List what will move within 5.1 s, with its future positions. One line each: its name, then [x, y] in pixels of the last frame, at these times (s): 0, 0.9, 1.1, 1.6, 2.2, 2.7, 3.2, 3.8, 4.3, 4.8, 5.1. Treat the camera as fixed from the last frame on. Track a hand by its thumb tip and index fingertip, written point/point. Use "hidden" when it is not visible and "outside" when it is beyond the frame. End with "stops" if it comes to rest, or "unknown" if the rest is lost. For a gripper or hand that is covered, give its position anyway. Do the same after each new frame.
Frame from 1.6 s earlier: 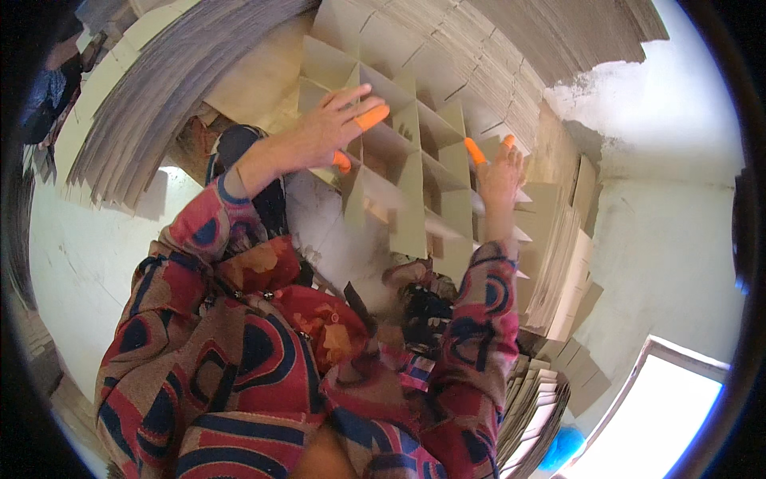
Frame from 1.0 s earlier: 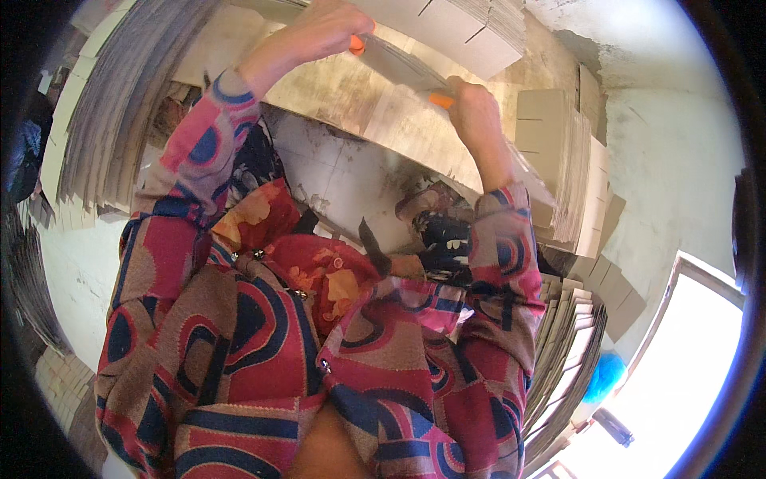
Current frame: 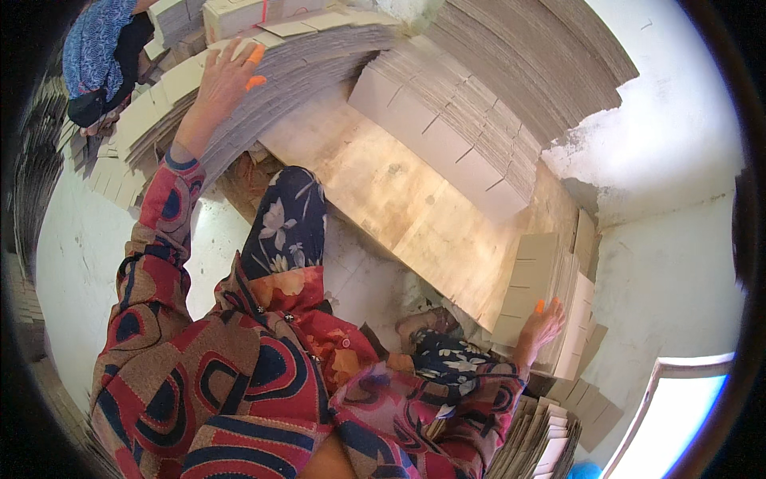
assembled cardboard divider grid: [239, 50] [291, 36] stops
short slotted cardboard strip: [527, 285] [593, 247] [552, 227] [545, 223] [537, 213] [517, 203] [507, 199] [531, 199] [532, 197] [536, 200] [539, 204]
long slotted cardboard strip: [431, 141] [431, 141] [431, 141] [435, 137] [435, 184] [427, 199] [420, 202] [449, 226] [450, 227] [450, 236] [455, 240]
left hand: [259, 78]/[258, 45] [436, 170]/[444, 150] [464, 171]/[478, 152] [472, 158]/[479, 156] [477, 223]/[480, 221] [471, 241]/[480, 235] [466, 248]/[471, 241] [474, 168]/[487, 152] [474, 166]/[480, 164] [484, 180]/[488, 181] [484, 182]/[488, 183]
right hand: [539, 303]/[556, 298] [561, 296]/[565, 302] [539, 271]/[550, 269] [530, 258]/[545, 255] [518, 251]/[539, 245] [491, 255]/[514, 238] [482, 254]/[508, 238] [492, 254]/[526, 235] [493, 254]/[529, 236] [496, 267]/[531, 243] [500, 271]/[536, 247]

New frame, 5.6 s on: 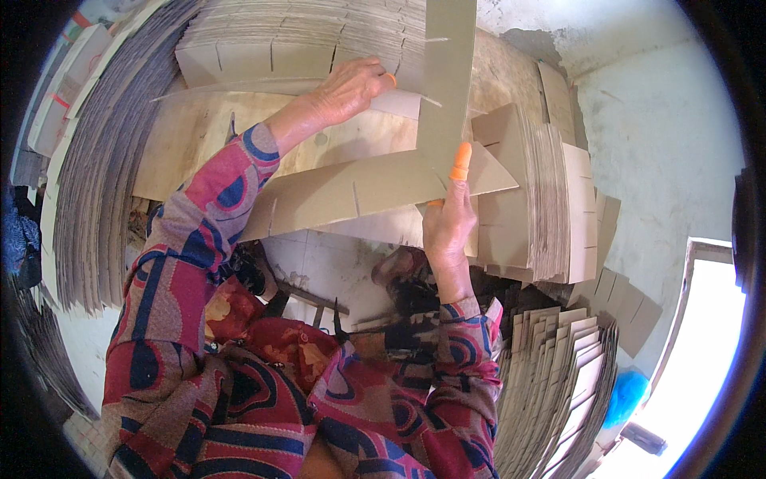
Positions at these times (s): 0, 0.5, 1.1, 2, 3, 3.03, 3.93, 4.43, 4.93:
short slotted cardboard strip: [446, 90] [436, 95] [431, 112] [430, 108] [440, 120] [441, 121] [433, 124] [434, 125] [435, 132]
long slotted cardboard strip: [354, 188] [355, 194] [341, 197] [353, 200] [358, 210] [359, 210] [355, 214] stops
long slotted cardboard strip: [299, 87] [295, 104] [336, 127] [346, 143] [353, 159] [354, 159] [350, 160] stops
long slotted cardboard strip: [302, 60] [302, 60] [302, 60] [296, 63] [298, 81] [300, 81] [296, 80] [297, 78] [301, 88]
left hand: [374, 90]/[378, 88] [375, 109]/[382, 106] [339, 96]/[355, 53] [360, 64]/[361, 57] [376, 66]/[386, 65] [376, 69]/[387, 68] [377, 65]/[381, 62] [375, 71]/[381, 69] [375, 81]/[383, 77]
right hand: [439, 194]/[468, 148] [439, 198]/[459, 145] [432, 204]/[448, 154] [439, 213]/[450, 163] [444, 231]/[457, 178] stops

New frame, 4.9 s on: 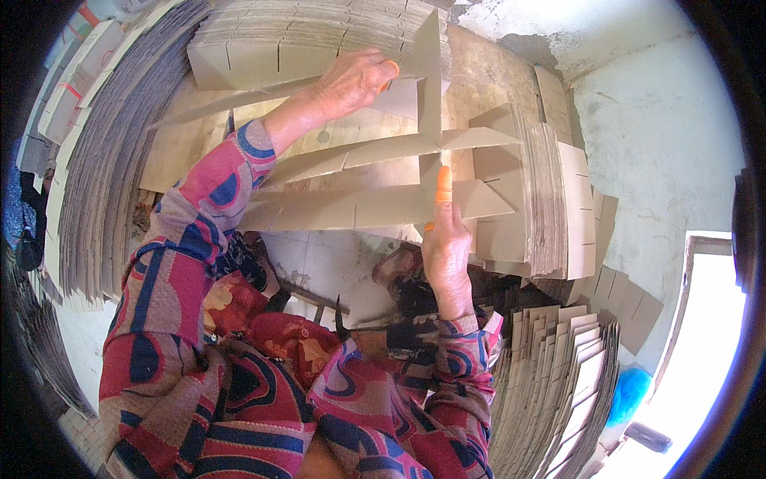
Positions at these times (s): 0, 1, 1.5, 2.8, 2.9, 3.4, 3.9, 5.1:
short slotted cardboard strip: [431, 126] [421, 139] [404, 163] [421, 183] stops
long slotted cardboard strip: [354, 208] [355, 211] [326, 208] [333, 199] [332, 201] [332, 205] [339, 210] [329, 203]
long slotted cardboard strip: [349, 154] [347, 162] [323, 166] stops
long slotted cardboard strip: [305, 86] [301, 100] [292, 128] [306, 134] [306, 134] [306, 134] [306, 134] [296, 127]
short slotted cardboard strip: [502, 182] [502, 182] [502, 182] [567, 146] [575, 144] [399, 181] [379, 181] [340, 164]
left hand: [374, 80]/[382, 76] [374, 92]/[383, 86] [353, 136]/[359, 107] [312, 205]/[310, 193] [315, 207]/[314, 198] [322, 214]/[320, 206] [317, 213]/[317, 211] [305, 113]/[305, 102]
right hand: [440, 225]/[448, 172] [440, 223]/[444, 173] [452, 218]/[455, 180] [556, 206]/[569, 196] [560, 201]/[580, 189] [453, 205]/[474, 168] [441, 205]/[455, 186] [398, 199]/[395, 160]

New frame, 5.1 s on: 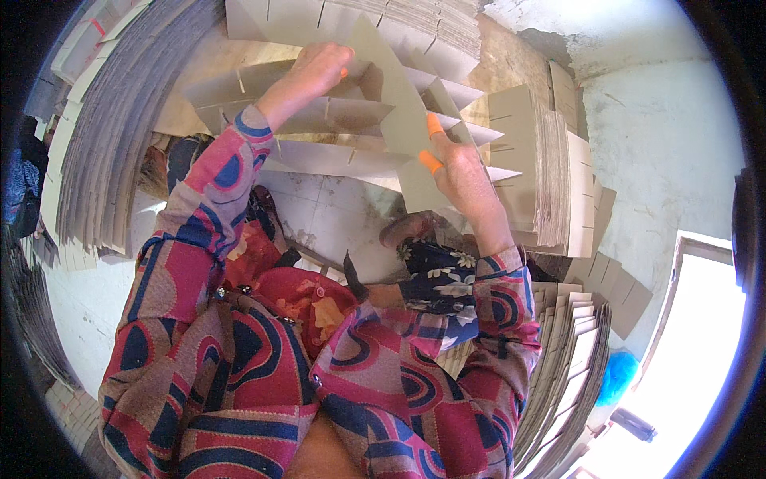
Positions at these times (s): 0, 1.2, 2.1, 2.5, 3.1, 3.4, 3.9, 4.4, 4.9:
long slotted cardboard strip: [347, 162] [347, 162] [347, 162] [347, 162] [330, 157] [335, 159] [337, 161] [333, 164] [361, 163]
long slotted cardboard strip: [335, 80] [311, 72] stops
short slotted cardboard strip: [515, 156] [515, 156] [515, 156] [524, 160] [414, 103] [350, 98] [340, 101] [337, 110] [335, 115]
left hand: [344, 70]/[346, 59] [368, 110]/[378, 91] [344, 71]/[376, 47] [328, 138]/[350, 98] [309, 159]/[312, 145] [310, 158]/[313, 155] [315, 158]/[316, 156] [317, 151]/[321, 149] [312, 169]/[320, 135]
right hand: [431, 156]/[433, 121] [432, 176]/[443, 137] [511, 166]/[517, 157] [535, 190]/[542, 186] [460, 151]/[494, 112] [401, 150]/[417, 103] [383, 147]/[389, 106] [353, 154]/[350, 121] [513, 159]/[519, 147]

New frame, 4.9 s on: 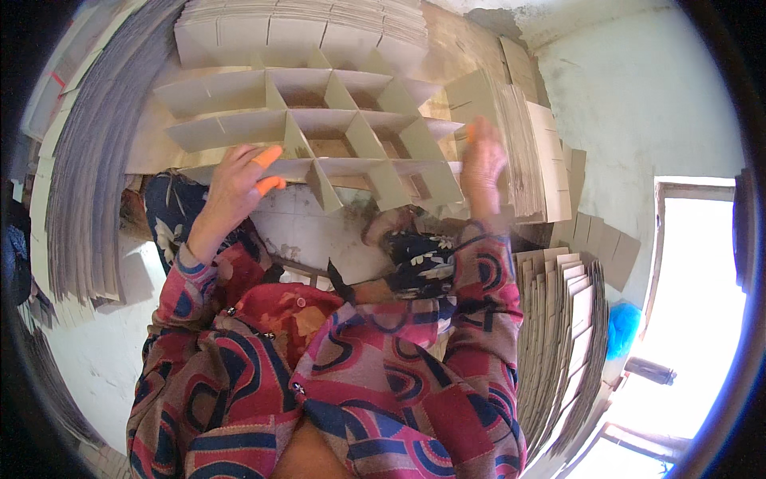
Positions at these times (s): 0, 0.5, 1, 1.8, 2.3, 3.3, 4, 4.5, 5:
long slotted cardboard strip: [326, 169] [326, 169] [326, 169] [245, 173] [242, 172] [292, 176] hidden hidden hidden
short slotted cardboard strip: [476, 114] [476, 114] [520, 112] [224, 116] [218, 120] [223, 134] hidden hidden hidden
assembled cardboard divider grid: hidden hidden hidden hidden hidden hidden [266, 133] [212, 104] [43, 161]
left hand: [277, 183]/[279, 150] [257, 180]/[257, 150] [249, 181]/[242, 147] [227, 173]/[229, 165] [230, 175]/[232, 169] [231, 169]/[234, 159] [243, 122]/[261, 84] [229, 120]/[232, 105] [64, 154]/[54, 140]
right hand: [471, 135]/[475, 124] [502, 160]/[506, 154] [526, 144]/[538, 134] [272, 126]/[276, 80] [252, 134]/[247, 98] [252, 142]/[245, 132] [333, 147]/[340, 115] [353, 128]/[361, 107] [447, 143]/[453, 131]

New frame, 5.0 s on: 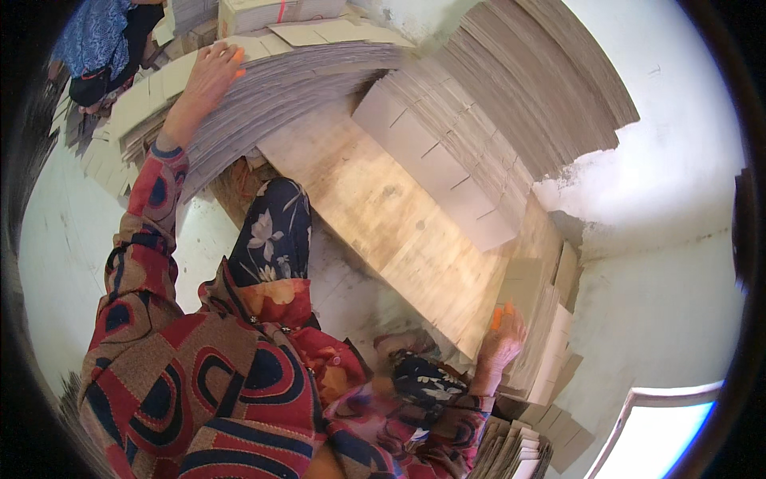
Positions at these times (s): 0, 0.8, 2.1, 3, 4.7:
assembled cardboard divider grid: [233, 54] [360, 63] stops
short slotted cardboard strip: [517, 305] [508, 314] [540, 242] [535, 252] [523, 231]
long slotted cardboard strip: [431, 170] [431, 170] [431, 170] [433, 201] [443, 257]
left hand: [237, 69]/[242, 47] [371, 208]/[385, 201] [465, 187]/[475, 180] [471, 238]/[475, 237] [470, 195]/[482, 184]
right hand: [501, 314]/[509, 308] [511, 345]/[522, 348] [516, 296]/[538, 291] [517, 291]/[545, 286] [487, 289]/[518, 270]

